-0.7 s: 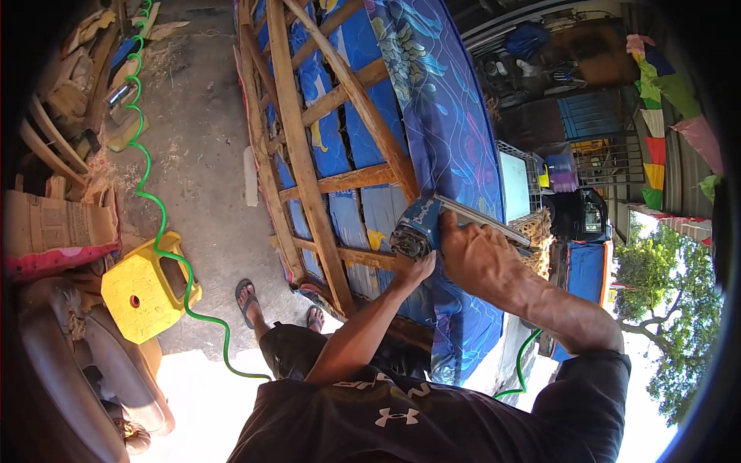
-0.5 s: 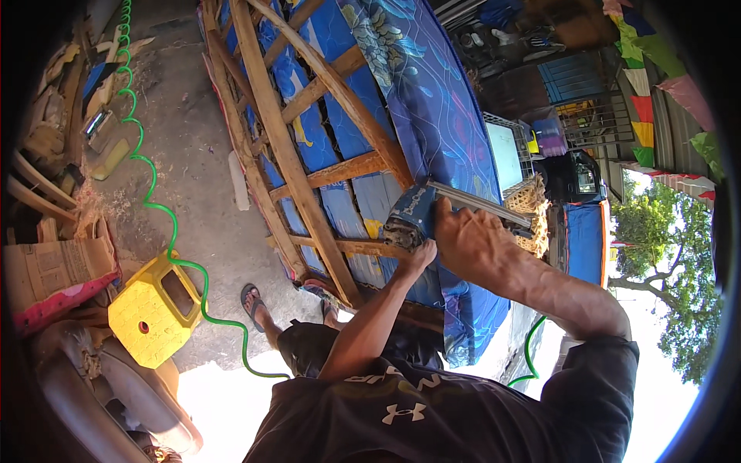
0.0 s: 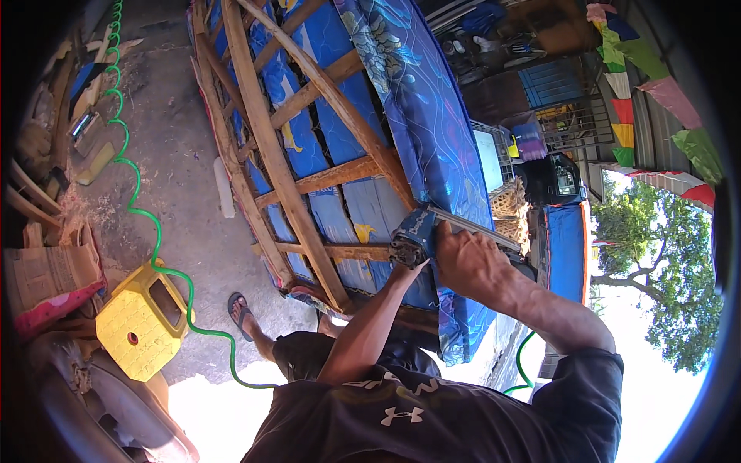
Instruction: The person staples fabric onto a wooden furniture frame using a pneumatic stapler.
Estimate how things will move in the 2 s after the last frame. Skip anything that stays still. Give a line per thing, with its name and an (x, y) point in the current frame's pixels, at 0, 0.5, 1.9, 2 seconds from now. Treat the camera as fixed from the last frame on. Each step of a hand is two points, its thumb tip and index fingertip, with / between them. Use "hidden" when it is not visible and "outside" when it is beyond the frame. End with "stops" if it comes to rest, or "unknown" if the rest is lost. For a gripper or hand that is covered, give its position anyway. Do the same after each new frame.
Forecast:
blue pneumatic stapler: (428, 234) (432, 242) (430, 315) (430, 315)
blue floral fabric: (431, 133) (424, 138) (423, 206) (422, 205)
left hand: (437, 234)/(434, 219) (419, 213)/(424, 219) (348, 250)/(344, 239) (350, 249)/(346, 238)
right hand: (447, 249)/(448, 226) (450, 268)/(454, 245) (487, 205)/(475, 170) (482, 202)/(472, 167)

